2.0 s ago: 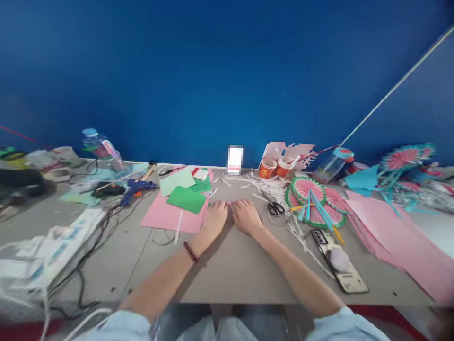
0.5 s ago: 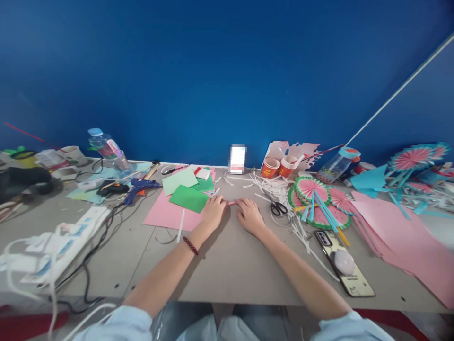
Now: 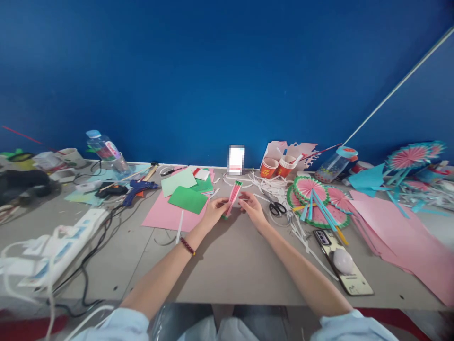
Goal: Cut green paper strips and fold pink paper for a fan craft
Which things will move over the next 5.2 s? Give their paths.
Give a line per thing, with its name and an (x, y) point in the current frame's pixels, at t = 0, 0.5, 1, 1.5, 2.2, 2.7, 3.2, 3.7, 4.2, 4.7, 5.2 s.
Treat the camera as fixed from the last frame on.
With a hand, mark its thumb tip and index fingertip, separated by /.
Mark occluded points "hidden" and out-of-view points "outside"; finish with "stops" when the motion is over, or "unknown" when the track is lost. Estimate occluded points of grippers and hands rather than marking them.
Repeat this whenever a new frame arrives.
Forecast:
left hand: (233, 202)/(232, 201) (237, 209)/(238, 207) (237, 211)/(238, 213) (237, 210)/(236, 210) (237, 210)/(236, 209) (235, 206)/(235, 206) (235, 205)/(233, 205) (234, 204)/(232, 205) (231, 202)/(230, 204) (229, 201)/(229, 201) (228, 201)/(228, 200)
right hand: (240, 200)/(240, 193) (238, 204)/(236, 203) (239, 207)/(237, 209) (238, 206)/(236, 207) (237, 206)/(236, 206) (239, 203)/(238, 204) stops

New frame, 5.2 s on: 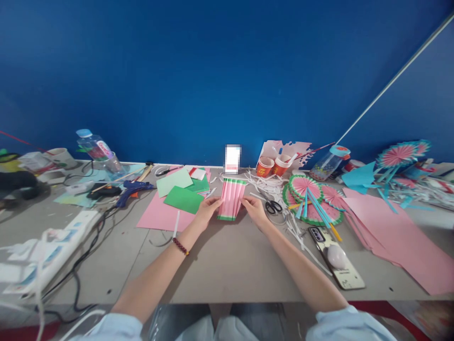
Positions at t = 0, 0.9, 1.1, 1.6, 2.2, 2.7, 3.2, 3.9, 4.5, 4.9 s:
pleated pink paper with green edges: (231, 200) (231, 200) (232, 201) (232, 199) (233, 198) (231, 200) (230, 202) (227, 201) (221, 200) (222, 200)
left hand: (224, 200)/(224, 200) (225, 201)/(224, 201) (227, 202)/(225, 201) (225, 200)/(223, 199) (224, 199)/(223, 198) (226, 202)/(225, 201) (233, 207)/(231, 205) (231, 205)/(230, 204) (226, 201)/(226, 200) (225, 203)/(227, 202)
right hand: (240, 199)/(237, 202) (235, 204)/(233, 198) (235, 204)/(233, 198) (238, 201)/(236, 197) (239, 200)/(237, 196) (235, 201)/(231, 202) (235, 203)/(232, 210) (233, 208)/(227, 199) (231, 211)/(228, 196) (234, 207)/(230, 202)

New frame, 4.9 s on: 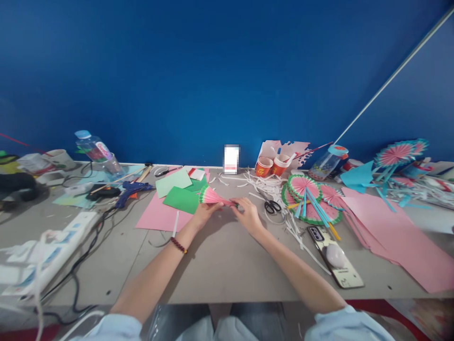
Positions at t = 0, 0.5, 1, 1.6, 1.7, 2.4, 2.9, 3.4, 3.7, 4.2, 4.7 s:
pleated pink paper with green edges: (221, 200) (221, 199) (223, 198) (226, 197) (226, 197) stops
left hand: (224, 203)/(226, 202) (213, 197)/(214, 192) (212, 195)/(210, 189) (213, 200)/(213, 190) (214, 201)/(213, 191) (215, 206)/(216, 188) (212, 199)/(214, 187) (212, 202)/(215, 186) (212, 198)/(214, 186) (213, 196)/(213, 193) (216, 196)/(214, 195)
right hand: (233, 207)/(229, 202) (233, 205)/(230, 204) (236, 203)/(233, 202) (241, 201)/(238, 194) (242, 199)/(240, 193) (243, 198)/(242, 192) (243, 197)/(242, 192) (244, 197)/(242, 192) (243, 197)/(241, 193) (245, 196)/(243, 192) (237, 202)/(236, 194)

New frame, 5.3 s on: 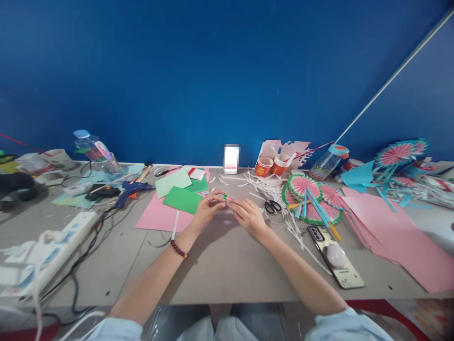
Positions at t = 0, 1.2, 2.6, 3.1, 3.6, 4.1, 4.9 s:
pleated pink paper with green edges: (230, 200) (230, 203) (240, 208) (240, 208) (236, 204) (232, 200) (231, 198)

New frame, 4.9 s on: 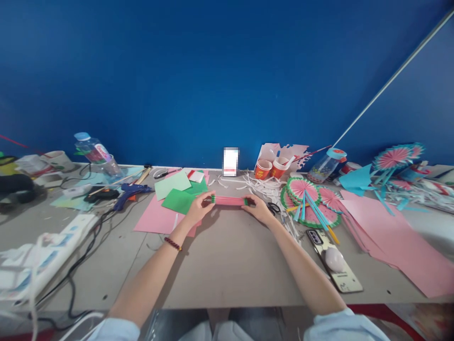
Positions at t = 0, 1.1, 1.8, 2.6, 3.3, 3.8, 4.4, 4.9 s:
pleated pink paper with green edges: (230, 201) (229, 204) (229, 206) (226, 206) (227, 208) (221, 194) (220, 181) (216, 179)
left hand: (214, 204)/(216, 193) (215, 207)/(220, 202) (222, 207)/(222, 209) (217, 203)/(219, 205) (216, 202)/(220, 204) (212, 199)/(214, 200) (210, 177)/(216, 181) (193, 175)/(194, 177)
right hand: (243, 206)/(242, 198) (244, 206)/(241, 205) (236, 210)/(235, 203) (233, 218)/(236, 195) (241, 205)/(237, 195) (245, 200)/(239, 194) stops

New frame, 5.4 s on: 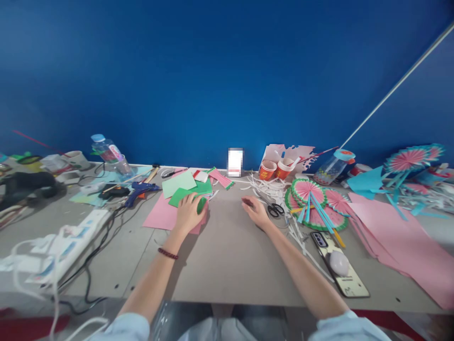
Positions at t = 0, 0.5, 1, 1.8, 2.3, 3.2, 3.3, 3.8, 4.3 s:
dark green paper sheet: (184, 198) (168, 201) (164, 203) (164, 202) (163, 203) (161, 203) (161, 203) (159, 205) (157, 207)
small flat pink paper sheet: (201, 218) (201, 218) (201, 218) (198, 208) (198, 209) (198, 210) (198, 210) (194, 206) (204, 200)
left hand: (204, 205)/(204, 197) (195, 207)/(201, 201) (195, 204)/(196, 200) (195, 204)/(197, 196) stops
right hand: (243, 204)/(240, 200) (224, 214)/(218, 212) (209, 196)/(205, 196) (206, 196)/(203, 196) (204, 194)/(203, 196) (199, 194)/(199, 196) (199, 193)/(199, 196) (202, 197)/(200, 198) (229, 204)/(225, 203)

